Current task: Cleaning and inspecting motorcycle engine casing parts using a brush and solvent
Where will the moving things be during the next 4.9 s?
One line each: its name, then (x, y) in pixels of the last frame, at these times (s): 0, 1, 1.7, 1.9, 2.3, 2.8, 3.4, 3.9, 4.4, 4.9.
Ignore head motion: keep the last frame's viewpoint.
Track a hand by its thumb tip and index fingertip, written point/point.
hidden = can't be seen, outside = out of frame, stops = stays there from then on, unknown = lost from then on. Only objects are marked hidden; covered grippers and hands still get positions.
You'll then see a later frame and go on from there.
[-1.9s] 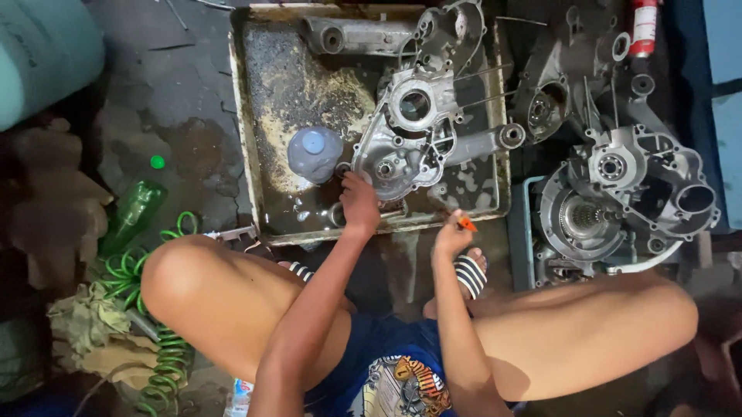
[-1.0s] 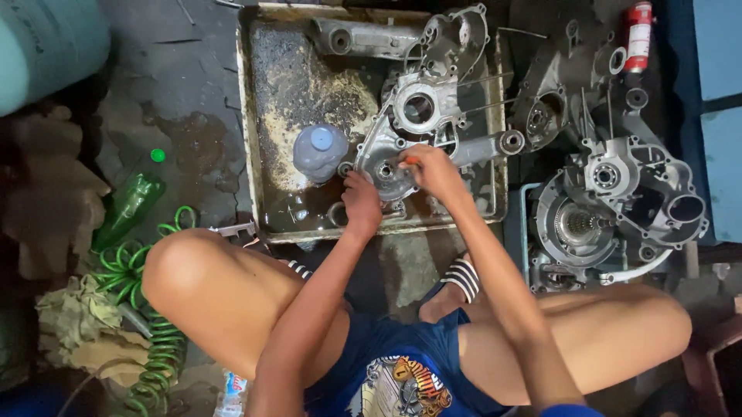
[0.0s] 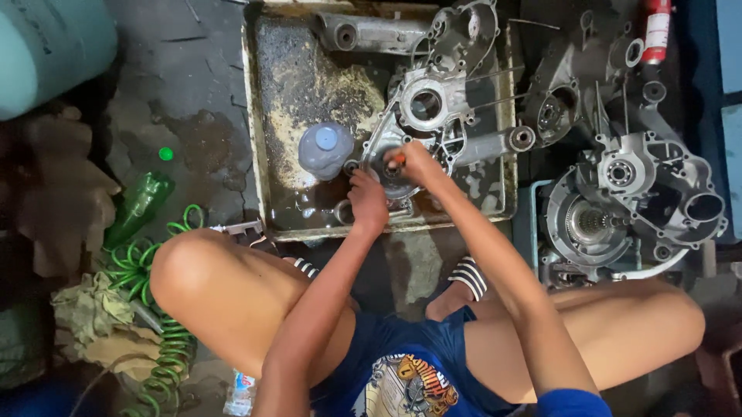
orange-handled brush: (397, 160) (395, 166) (393, 159) (392, 159) (396, 155) (402, 151) (404, 151) (404, 159) (478, 141) (504, 132)
right hand: (396, 169)/(386, 164) (399, 179)/(393, 175) (390, 177)/(387, 176) (390, 180)/(385, 177) (389, 171)/(394, 171) (407, 162)/(410, 166) (407, 169)/(406, 169) (406, 171)/(410, 171) (463, 141)/(459, 138) (487, 127)/(484, 122)

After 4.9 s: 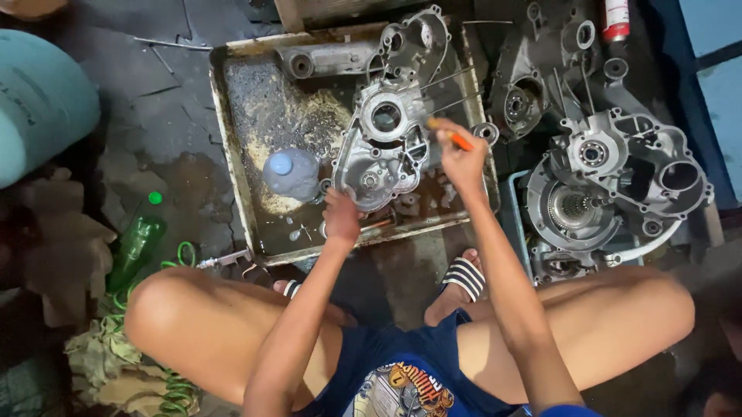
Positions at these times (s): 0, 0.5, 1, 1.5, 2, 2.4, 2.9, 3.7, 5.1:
orange-handled brush: (450, 134) (449, 112) (447, 110) (440, 114) (440, 88) (443, 79) (438, 83) (447, 70) (391, 110)
right hand: (434, 132)/(429, 128) (442, 112)/(433, 112) (436, 115)/(426, 106) (425, 123)/(419, 119) (434, 101)/(433, 104) (427, 88)/(432, 98) (424, 94)/(430, 104) (436, 73)/(433, 82) (384, 128)/(382, 124)

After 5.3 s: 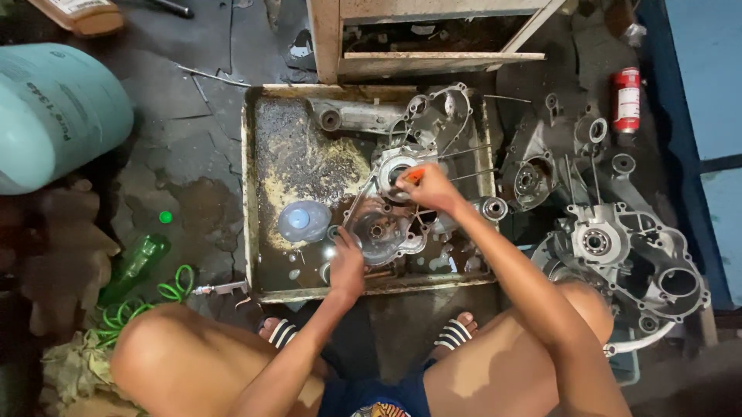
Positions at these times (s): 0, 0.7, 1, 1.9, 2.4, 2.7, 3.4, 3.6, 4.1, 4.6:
orange-handled brush: (408, 178) (436, 158) (433, 165) (421, 170) (418, 172) (413, 177) (414, 185) (418, 182) (429, 171) (428, 171)
left hand: (364, 274)/(340, 232) (366, 274)/(341, 230) (365, 274)/(340, 231) (363, 270)/(340, 231) (367, 274)/(340, 230) (367, 273)/(341, 230) (366, 272)/(341, 230) (367, 271)/(341, 228) (366, 271)/(341, 229) (359, 258)/(339, 228)
right hand: (397, 193)/(396, 190) (430, 166)/(421, 162) (422, 173)/(417, 169) (408, 176)/(403, 169) (400, 174)/(396, 168) (398, 183)/(392, 178) (399, 194)/(395, 191) (405, 191)/(400, 187) (414, 176)/(410, 171) (428, 185)/(422, 187)

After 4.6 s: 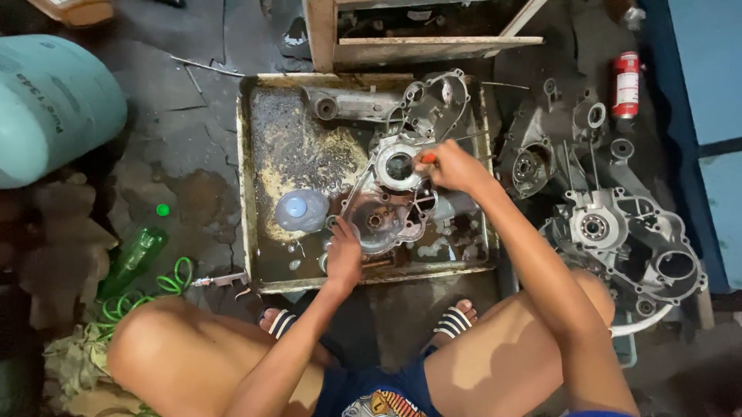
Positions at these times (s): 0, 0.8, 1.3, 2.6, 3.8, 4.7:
orange-handled brush: (424, 159) (443, 180) (474, 223) (421, 247) stops
left hand: (357, 248)/(336, 218) (365, 260)/(338, 219) (368, 260)/(339, 226) (385, 268)/(325, 228) (376, 262)/(321, 228) (385, 258)/(337, 217)
right hand: (424, 173)/(418, 174) (432, 191)/(429, 187) (462, 225)/(461, 221) (471, 219)/(509, 184) (467, 217)/(476, 180) (467, 228)/(481, 210)

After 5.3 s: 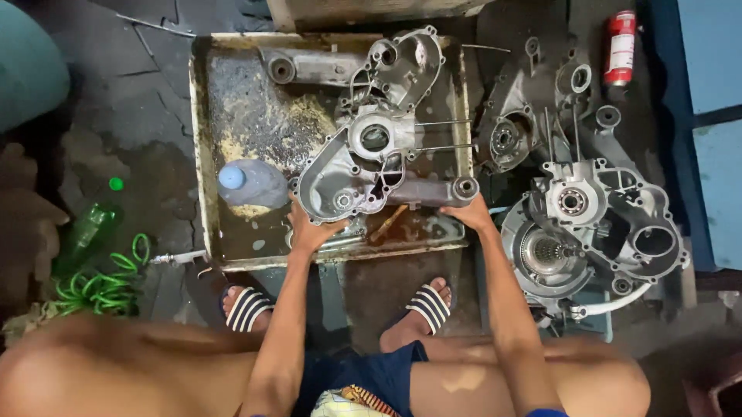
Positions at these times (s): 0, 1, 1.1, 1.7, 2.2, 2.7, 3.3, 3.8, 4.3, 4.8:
silver engine casing half with long arm: (373, 171) (366, 169) (367, 167) (369, 166) (384, 168) (396, 195) (398, 210) (394, 192) (397, 166) (403, 158)
left hand: (353, 226)/(293, 185) (337, 214)/(304, 190) (334, 212)/(305, 193) (338, 211)/(308, 204) (350, 208)/(312, 197) (359, 227)/(313, 224) (366, 228)/(329, 239) (351, 199)/(322, 216) (332, 178)/(319, 210) (315, 184)/(300, 185)
right hand: (438, 212)/(451, 185) (435, 216)/(450, 194) (435, 216)/(450, 200) (441, 209)/(455, 202) (463, 208)/(474, 204) (485, 236)/(497, 234) (463, 236)/(478, 247) (447, 196)/(472, 210) (448, 137)/(484, 144) (473, 132)/(495, 151)

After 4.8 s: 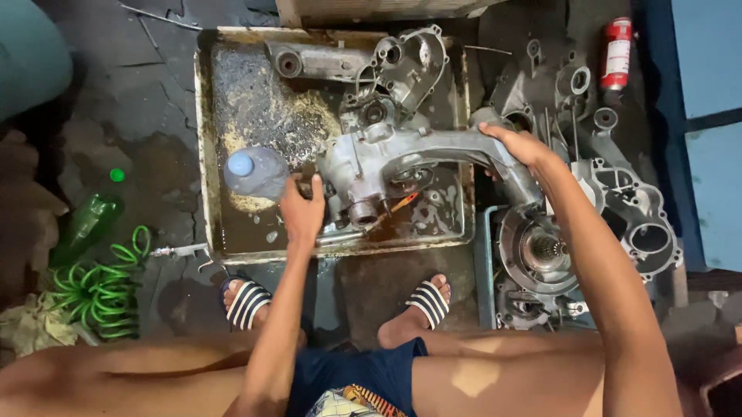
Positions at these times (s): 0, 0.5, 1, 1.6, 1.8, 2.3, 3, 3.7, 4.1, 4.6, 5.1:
left hand: (317, 177)/(303, 177) (313, 188)/(320, 197) (331, 197)/(336, 214) (317, 175)/(327, 177) (316, 172)/(328, 174) (316, 173)/(322, 178) (304, 140)/(305, 166) (307, 138)/(309, 165) (306, 131)/(305, 158) (320, 123)/(306, 148) (323, 128)/(307, 151)
right hand: (475, 127)/(496, 148) (482, 133)/(490, 156) (484, 138)/(489, 163) (484, 141)/(493, 164) (485, 141)/(491, 165) (488, 156)/(487, 179) (488, 113)/(481, 128) (541, 133)/(501, 125) (533, 143)/(491, 136) (523, 169)/(488, 150) (519, 164)/(490, 148)

